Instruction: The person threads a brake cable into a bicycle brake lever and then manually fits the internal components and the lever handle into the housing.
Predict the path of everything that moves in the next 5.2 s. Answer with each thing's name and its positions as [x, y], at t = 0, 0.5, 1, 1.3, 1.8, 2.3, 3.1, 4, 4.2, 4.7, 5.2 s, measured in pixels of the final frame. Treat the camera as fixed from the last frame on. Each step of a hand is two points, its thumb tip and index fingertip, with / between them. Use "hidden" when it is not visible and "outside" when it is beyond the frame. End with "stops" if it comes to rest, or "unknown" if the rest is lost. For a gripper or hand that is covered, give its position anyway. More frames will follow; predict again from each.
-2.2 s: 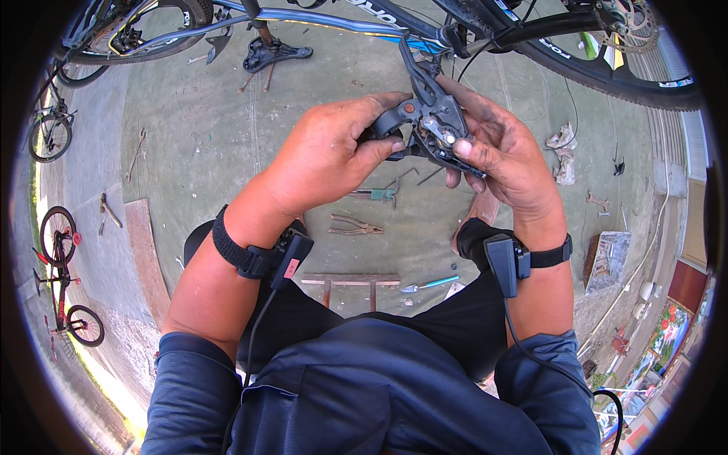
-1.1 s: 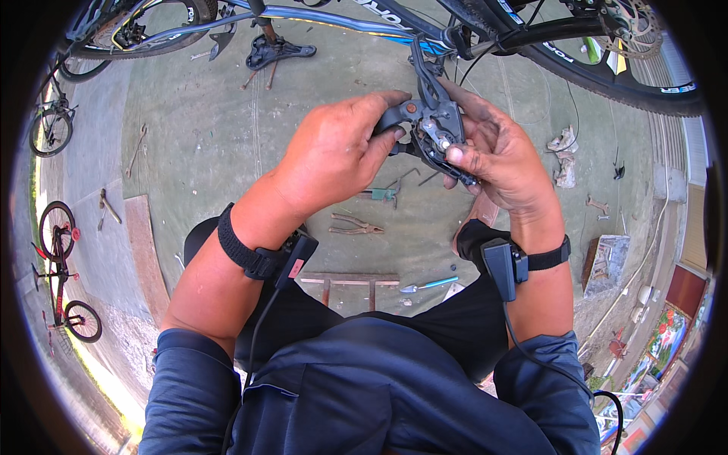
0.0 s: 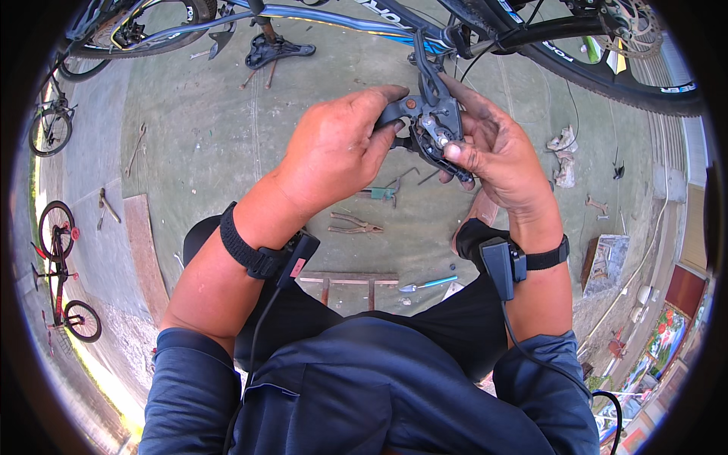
black brake and shifter lever assembly with cable: [436, 121] [436, 120] [434, 118] [435, 119] [433, 122] [428, 124] [426, 122] [421, 121] [392, 85] [412, 88] [418, 87]
left hand: [390, 126]/[405, 93] [389, 128]/[405, 90] [387, 132]/[402, 79] [387, 131]/[405, 78] [382, 140]/[406, 69] [383, 140]/[390, 82] [384, 133]/[382, 81] [379, 129]/[380, 75] [358, 101]/[341, 49] [375, 105]/[343, 58] [386, 109]/[349, 64]
right hand: [449, 148]/[441, 83] [452, 149]/[440, 84] [450, 156]/[439, 88] [451, 153]/[438, 91] [451, 157]/[436, 91] [444, 159]/[431, 95] [453, 140]/[434, 90] [455, 135]/[433, 101] [450, 137]/[441, 137] [485, 138]/[477, 159] [503, 130]/[491, 142]

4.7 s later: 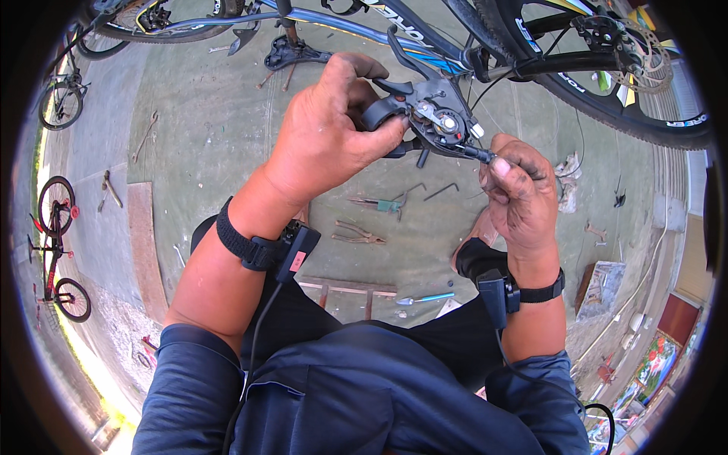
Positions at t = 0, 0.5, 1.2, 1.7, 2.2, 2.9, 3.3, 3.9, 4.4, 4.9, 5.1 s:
black brake and shifter lever assembly with cable: [436, 110] [442, 110] [456, 133] [454, 122] [454, 111] [444, 104] [458, 117] [476, 156] [463, 167] [469, 155] [469, 156]
left hand: [399, 122]/[374, 73] [409, 127]/[379, 81] [429, 205]/[441, 108] [415, 183]/[426, 113] [411, 164]/[417, 105] [398, 146]/[403, 87] [411, 168]/[419, 115] [425, 192]/[442, 139] [412, 150]/[416, 125] [417, 139]/[431, 147] [416, 137]/[433, 145]
right hand: [499, 164]/[490, 182] [517, 158]/[504, 168] [527, 166]/[511, 175] [529, 171]/[511, 188] [520, 165]/[509, 167] [479, 167]/[491, 142] [477, 169]/[509, 122] [469, 201]/[480, 127] [453, 218]/[471, 132] [470, 189]/[492, 119] [469, 190]/[491, 120]

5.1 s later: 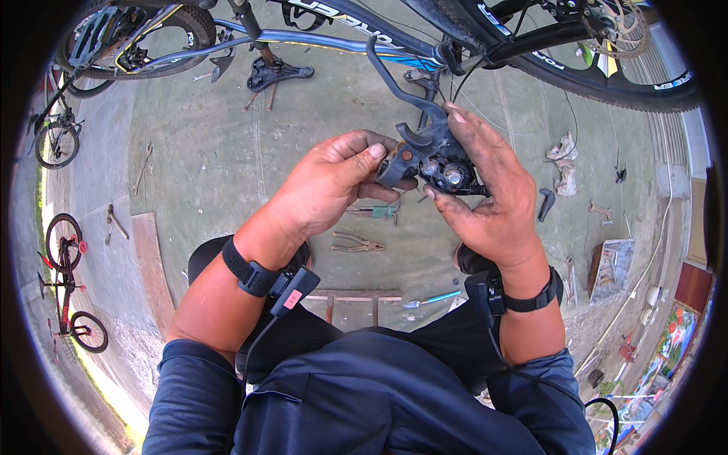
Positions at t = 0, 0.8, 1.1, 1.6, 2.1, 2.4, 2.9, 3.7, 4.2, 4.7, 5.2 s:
black brake and shifter lever assembly with cable: [437, 155] [430, 164] [423, 171] [411, 147] [423, 166] [427, 171] [424, 177] [430, 176] [425, 175] [422, 169] [425, 164]
left hand: [381, 144]/[403, 149] [385, 146]/[402, 172] [408, 202]/[419, 195] [427, 209]/[413, 160] [404, 211]/[423, 169] [409, 246]/[431, 173] [411, 250]/[419, 167] [424, 243]/[423, 178] [417, 234]/[424, 175] [417, 231]/[423, 170] [418, 226]/[423, 164]
right hand: [443, 189]/[448, 116] [442, 193]/[440, 124] [444, 196]/[427, 137] [424, 206]/[444, 115] [411, 213]/[427, 122] [415, 218]/[429, 123] [421, 253]/[434, 118] [421, 238]/[439, 117] [421, 233]/[437, 116] stops

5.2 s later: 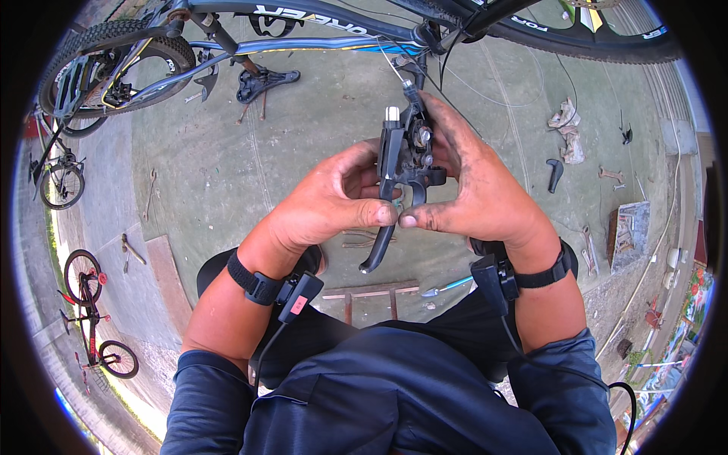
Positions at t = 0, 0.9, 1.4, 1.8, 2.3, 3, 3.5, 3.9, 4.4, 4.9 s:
black brake and shifter lever assembly with cable: [405, 150] [406, 153] [404, 152] [405, 149] [402, 139] [397, 144] [397, 144] [392, 148] stops
left hand: [399, 216]/[409, 150] [405, 220]/[408, 152] [402, 218]/[406, 156] [395, 202]/[406, 158] [381, 168]/[404, 151] [397, 189]/[385, 142] [404, 193]/[385, 177] [400, 197]/[384, 172] [401, 185]/[386, 173] [400, 189]/[386, 176]
right hand: [407, 224]/[417, 98] [412, 216]/[418, 101] [412, 215]/[419, 98] [410, 218]/[421, 100] [425, 187]/[429, 108] [415, 185]/[424, 114] [419, 184]/[424, 115] [415, 191]/[420, 116] [404, 203]/[416, 110] [409, 205]/[417, 117]

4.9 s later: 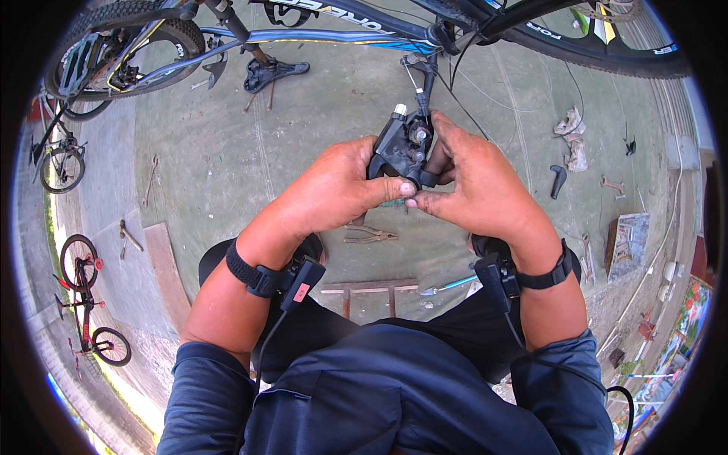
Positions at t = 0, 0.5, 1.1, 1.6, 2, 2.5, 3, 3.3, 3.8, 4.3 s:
black brake and shifter lever assembly with cable: [404, 146] [412, 133] [404, 151] [405, 151] [405, 152] [405, 148] [405, 150] [405, 149] [403, 148] [411, 146]
left hand: [413, 186]/[398, 172] [375, 139]/[389, 157] [386, 147]/[390, 159] [387, 151]/[389, 160] [389, 153]/[388, 165] [389, 150]/[389, 160] [385, 151]/[387, 159] [388, 151]/[388, 158] [388, 150]/[385, 160] [391, 143]/[388, 159]
right hand: [420, 203]/[432, 115] [419, 194]/[436, 112] [419, 205]/[430, 118] [420, 206]/[432, 117] [409, 215]/[429, 120] [427, 196]/[431, 117] [414, 206]/[426, 118] [417, 199]/[427, 117] [419, 202]/[425, 109] [410, 203]/[430, 114]

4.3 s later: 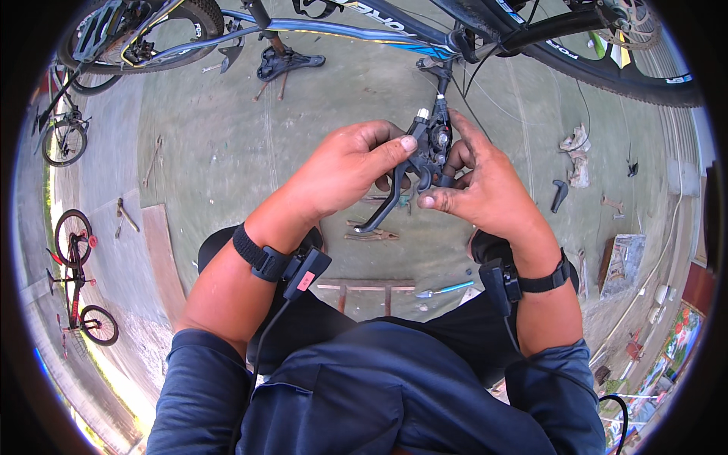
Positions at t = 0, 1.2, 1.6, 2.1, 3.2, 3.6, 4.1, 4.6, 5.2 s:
black brake and shifter lever assembly with cable: [428, 147] [451, 130] [431, 137] [415, 151] [416, 129] [449, 114] [456, 107] [455, 105] [435, 120]
left hand: [411, 141]/[404, 157] [404, 156]/[409, 145] [406, 171]/[419, 156] [412, 192]/[428, 164] [411, 169]/[420, 157] [417, 157]/[420, 150] [409, 141]/[414, 124] [405, 138]/[410, 121] [415, 154]/[423, 141]
right hand: [423, 203]/[448, 117] [437, 186]/[455, 104] [428, 197]/[453, 107] [417, 208]/[446, 113] [443, 191]/[445, 111] [496, 130]/[447, 119] [505, 133]/[448, 114] [495, 130]/[446, 110] [435, 178]/[445, 103]

